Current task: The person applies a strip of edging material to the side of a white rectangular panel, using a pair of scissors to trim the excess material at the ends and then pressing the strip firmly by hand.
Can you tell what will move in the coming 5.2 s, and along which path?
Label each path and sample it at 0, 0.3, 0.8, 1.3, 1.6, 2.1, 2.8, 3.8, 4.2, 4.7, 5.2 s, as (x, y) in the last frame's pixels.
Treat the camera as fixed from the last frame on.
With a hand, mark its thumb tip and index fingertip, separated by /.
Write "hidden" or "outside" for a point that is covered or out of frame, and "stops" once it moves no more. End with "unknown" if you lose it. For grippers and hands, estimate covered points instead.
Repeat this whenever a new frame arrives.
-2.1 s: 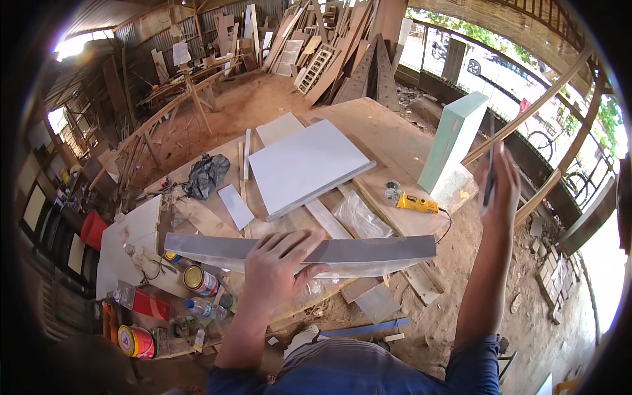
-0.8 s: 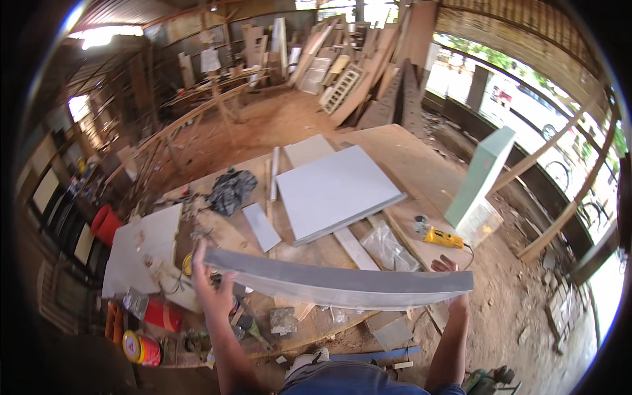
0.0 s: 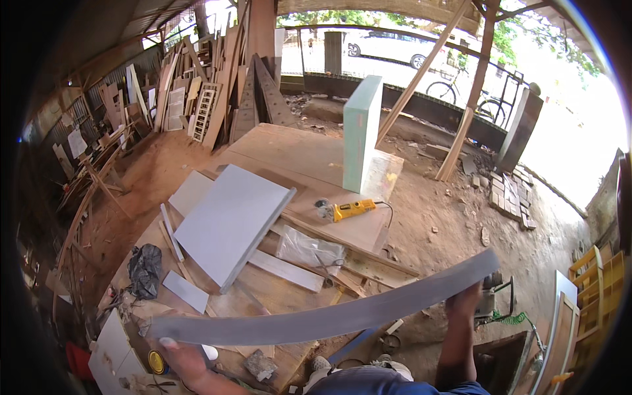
white rectangular panel with grey edging: (331, 320) (451, 316) (523, 277) (518, 232) (508, 196) (481, 168) (462, 155) (460, 126) (452, 118) (429, 115) (395, 102)
dark metal scissors: hidden hidden hidden hidden hidden hidden hidden hidden hidden (435, 106) (401, 91)
left hand: (167, 340)/(172, 316) (364, 337)/(346, 305) (462, 257)/(463, 262) (476, 209)/(471, 209) (486, 182)/(469, 177) (476, 157)/(466, 149) (472, 137)/(463, 130) (458, 116)/(456, 114) (449, 111)/(447, 110) (415, 98)/(414, 98) (384, 84)/(373, 80)
right hand: (478, 272)/(467, 264) (558, 289)/(551, 281) (593, 275)/(583, 272) (580, 235)/(570, 235) (565, 198)/(558, 198) (510, 162)/(511, 162) (473, 153)/(472, 156) (467, 132)/(464, 128) (458, 125)/(456, 119) (435, 112)/(433, 108) (399, 95)/(397, 94)

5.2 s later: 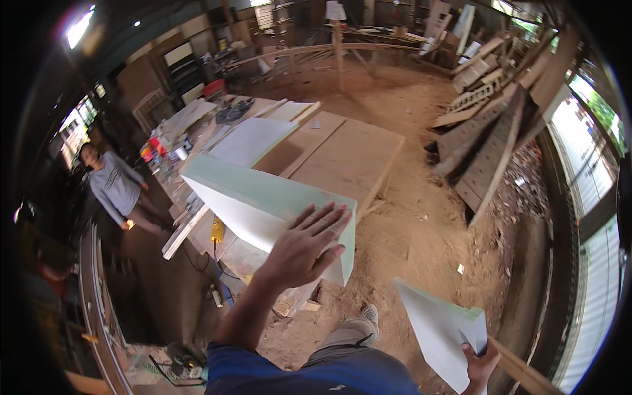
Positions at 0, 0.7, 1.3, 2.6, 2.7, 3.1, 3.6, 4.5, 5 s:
white rectangular panel with grey edging: (444, 334) (451, 186) (466, 118) (396, 96) (394, 107) (386, 136) (386, 140) (378, 152) (378, 152)
dark metal scissors: (482, 351) hidden hidden hidden hidden (422, 167) (418, 173) hidden hidden
left hand: (340, 248)/(344, 214) (269, 194)/(239, 174) (371, 213)/(335, 183) (380, 157)/(379, 173) (378, 165)/(380, 183) (371, 192)/(372, 208) (398, 206)/(389, 212) (407, 299)/(401, 303) (361, 354)/(356, 356)
right hand: (462, 346)/(478, 341) (492, 207)/(496, 206) (493, 131)/(495, 135) (432, 105)/(421, 113) (426, 115)/(416, 124) (416, 146)/(410, 159) (411, 154)/(405, 168) (404, 167)/(405, 184) (390, 264)/(401, 258)

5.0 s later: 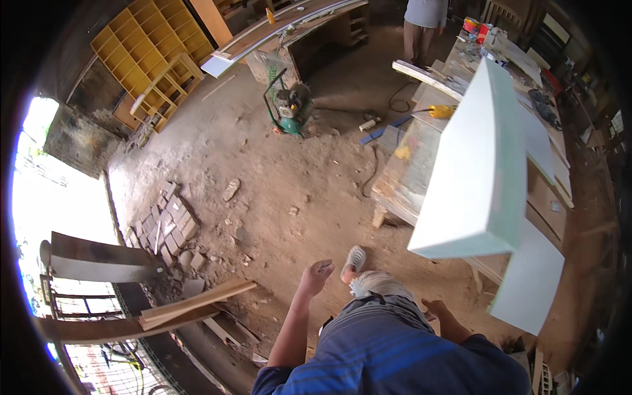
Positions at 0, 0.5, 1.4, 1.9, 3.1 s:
left hand: (330, 267)/(328, 262) (286, 203)/(287, 203) (305, 129)/(305, 132) (330, 118)/(325, 122) (362, 120)/(359, 122)
right hand: (422, 298)/(425, 309) (393, 275)/(394, 286) (353, 141)/(354, 143) (360, 125)/(361, 130) (373, 131)/(383, 134)

